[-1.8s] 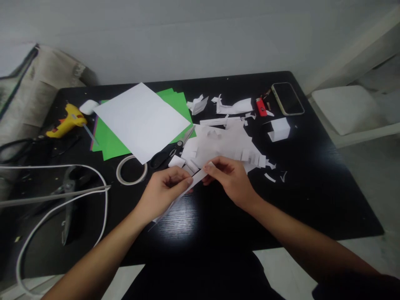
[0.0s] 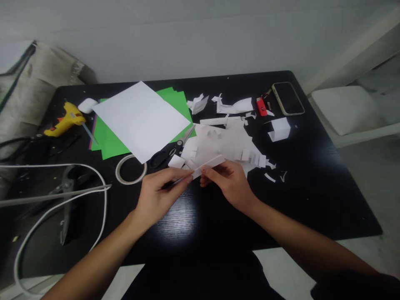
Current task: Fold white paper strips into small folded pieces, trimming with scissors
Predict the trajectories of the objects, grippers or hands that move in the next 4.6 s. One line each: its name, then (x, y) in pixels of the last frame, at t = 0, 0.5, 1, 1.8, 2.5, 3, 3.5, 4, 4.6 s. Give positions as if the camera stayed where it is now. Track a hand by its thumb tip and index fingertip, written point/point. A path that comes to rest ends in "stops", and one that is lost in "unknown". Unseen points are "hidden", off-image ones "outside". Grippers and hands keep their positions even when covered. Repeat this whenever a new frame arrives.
white folded paper strip: (194, 174) (195, 175) (193, 179) (191, 180) (191, 182) (187, 188) (186, 189) stops
left hand: (190, 178)/(193, 174) (192, 180)/(195, 177) (194, 178)/(195, 179) (193, 177)/(193, 181) stops
right hand: (200, 168)/(201, 173) (195, 174)/(197, 179) (194, 178)/(196, 181) (194, 175)/(195, 182) (194, 175)/(194, 183) (191, 180)/(194, 184) (191, 180)/(195, 184) (194, 176)/(196, 181) (197, 172)/(200, 179)

